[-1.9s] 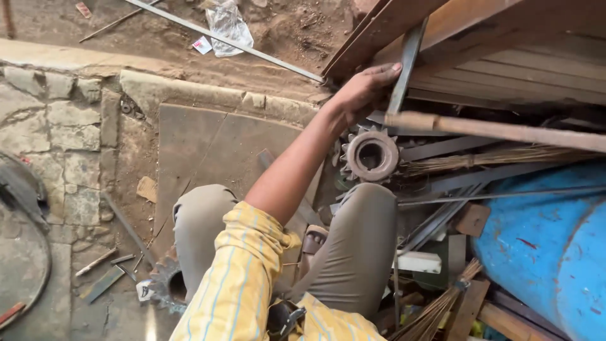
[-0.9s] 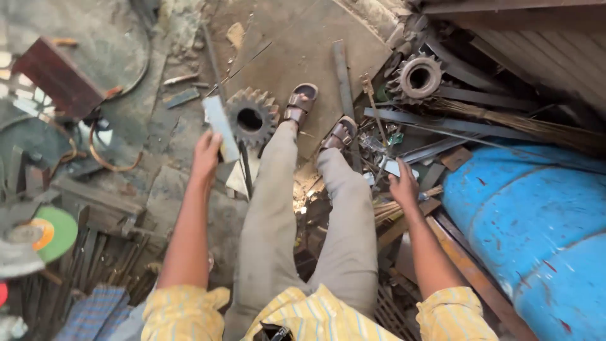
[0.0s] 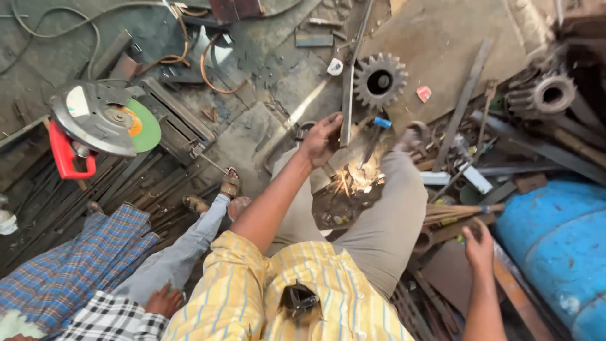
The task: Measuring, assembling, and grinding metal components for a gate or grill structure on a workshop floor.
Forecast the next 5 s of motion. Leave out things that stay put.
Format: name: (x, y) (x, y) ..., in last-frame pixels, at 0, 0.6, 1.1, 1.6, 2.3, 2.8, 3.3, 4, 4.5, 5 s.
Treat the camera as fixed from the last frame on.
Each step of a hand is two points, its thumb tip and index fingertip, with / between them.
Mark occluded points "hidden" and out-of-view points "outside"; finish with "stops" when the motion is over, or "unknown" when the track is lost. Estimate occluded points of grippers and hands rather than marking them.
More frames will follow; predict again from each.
grey flat metal bar: (347, 104) (365, 78) (366, 67) (363, 71) (370, 72) (365, 72) (362, 71) hidden hidden hidden
blue-headed hammer: (379, 129) (379, 129) (379, 129) (379, 129) (379, 123) (399, 117) (383, 74) (407, 116) stops
left hand: (339, 114)/(347, 116) (355, 74)/(364, 70) (364, 75)/(357, 53) (357, 85)/(354, 81) (366, 77)/(373, 84) (355, 83)/(350, 89) (353, 81)/(347, 87) unknown
right hand: (463, 225)/(471, 216) (390, 139)/(397, 131) (369, 136)/(377, 133) (364, 137)/(373, 134) (365, 140)/(374, 138) (384, 139)/(382, 138) (380, 103)/(382, 96) (398, 135)/(401, 134) (352, 125)/(366, 113) (347, 108)/(355, 95)

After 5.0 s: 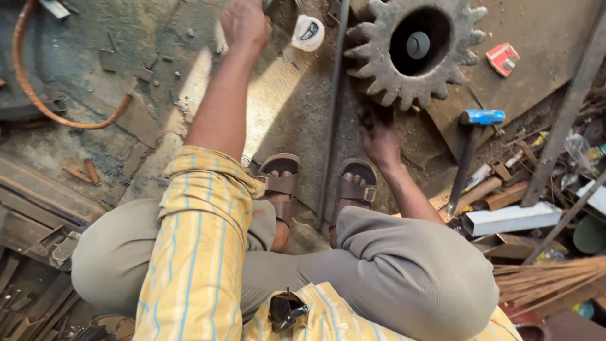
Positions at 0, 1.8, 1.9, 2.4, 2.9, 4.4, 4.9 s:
grey flat metal bar: hidden hidden (123, 170) (202, 200) (300, 121) (297, 241) outside
blue tape measure: hidden hidden hidden hidden (360, 123) (445, 135) outside
right hand: (361, 130)/(373, 103) (388, 174)/(377, 146) (386, 174)/(371, 141) (346, 170)/(332, 141) (352, 142)/(350, 124) (459, 114)/(444, 107) outside

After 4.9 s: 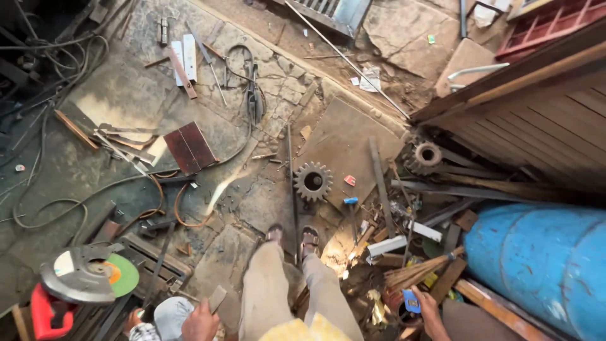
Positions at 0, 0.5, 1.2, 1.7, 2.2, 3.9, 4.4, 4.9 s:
grey flat metal bar: (216, 299) (194, 288) (207, 199) (281, 195) (280, 13) hidden hidden hidden
blue tape measure: (411, 300) (378, 252) (421, 214) (472, 45) outside hidden hidden hidden
pair of cylindrical metal hinges: (163, 31) (163, 31) hidden hidden hidden (196, 49) (207, 21) outside
left hand: (217, 310)/(207, 300) (203, 281)/(189, 295) (215, 195)/(209, 210) (287, 186)/(287, 205) (290, 4)/(279, 16) unknown
right hand: (410, 285)/(408, 296) (381, 233)/(376, 242) (420, 192)/(417, 200) (471, 25)/(460, 34) outside (184, 40)/(179, 45) (195, 14)/(187, 26) outside

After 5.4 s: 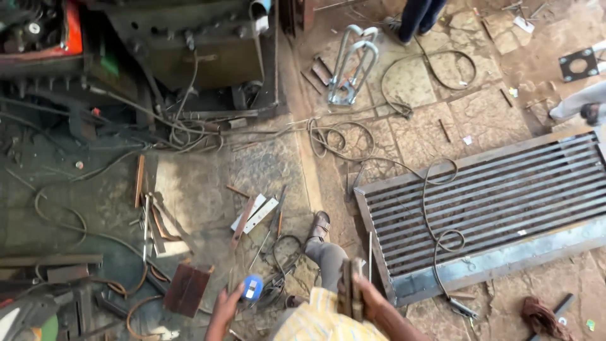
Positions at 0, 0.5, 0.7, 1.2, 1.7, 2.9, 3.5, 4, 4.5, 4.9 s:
grey flat metal bar: (231, 282) (260, 185) (266, 170) (343, 102) (479, 22) outside outside outside (549, 101) (530, 111)
rust-edged flat metal bar: hidden hidden hidden hidden hidden hidden hidden hidden (561, 102) (540, 111)
blue tape measure: (251, 289) (275, 195) (277, 183) (343, 118) (478, 41) outside outside outside (542, 105) (524, 115)
pair of cylindrical metal hinges: (351, 289) (412, 258) (438, 259) (506, 168) (584, 124) outside outside (588, 94) (511, 124) (504, 130)
left hand: (242, 285)/(243, 282) (275, 190)/(270, 195) (280, 175)/(273, 178) (355, 111)/(346, 110) (484, 33)/(478, 36) outside outside outside (547, 102)/(545, 102) (528, 111)/(528, 110)
right hand: (347, 275)/(341, 281) (417, 248)/(398, 252) (445, 254)/(432, 245) (519, 172)/(506, 167) (591, 128)/(570, 126) outside outside (589, 94)/(579, 101) (512, 121)/(509, 128) (498, 130)/(501, 138)

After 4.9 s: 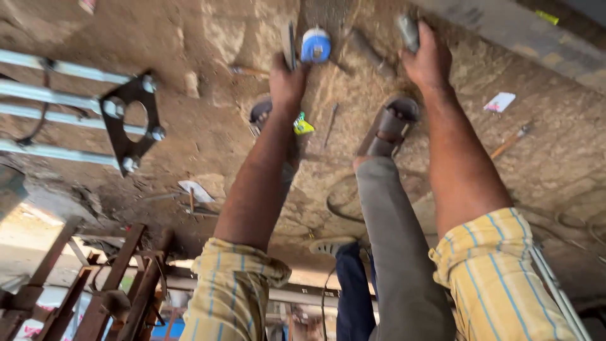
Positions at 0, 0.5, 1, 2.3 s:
left hand: (308, 60)/(292, 54) (279, 64)/(250, 39) (282, 193)/(274, 175) outside
right hand: (402, 50)/(420, 21) (415, 73)/(424, 49) (399, 177)/(416, 153) outside

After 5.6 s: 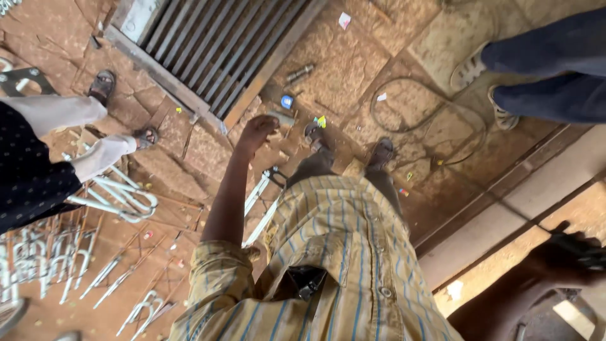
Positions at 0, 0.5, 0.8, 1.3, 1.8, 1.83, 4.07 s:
blue and black welding electrode holder: (580, 246) (517, 192) (484, 170) (464, 99) (427, 34) (428, 36) (377, 34)
left hand: (276, 121)/(277, 120) outside outside/(295, 6) (308, 151)/(299, 156) (420, 71)/(408, 62) (427, 65)/(413, 55) (283, 105)/(271, 88)
right hand: outside/(584, 237) (475, 198)/(486, 192) (457, 180)/(466, 173) (456, 120)/(462, 111) (442, 38)/(430, 42) (443, 34)/(429, 38) (372, 49)/(377, 39)

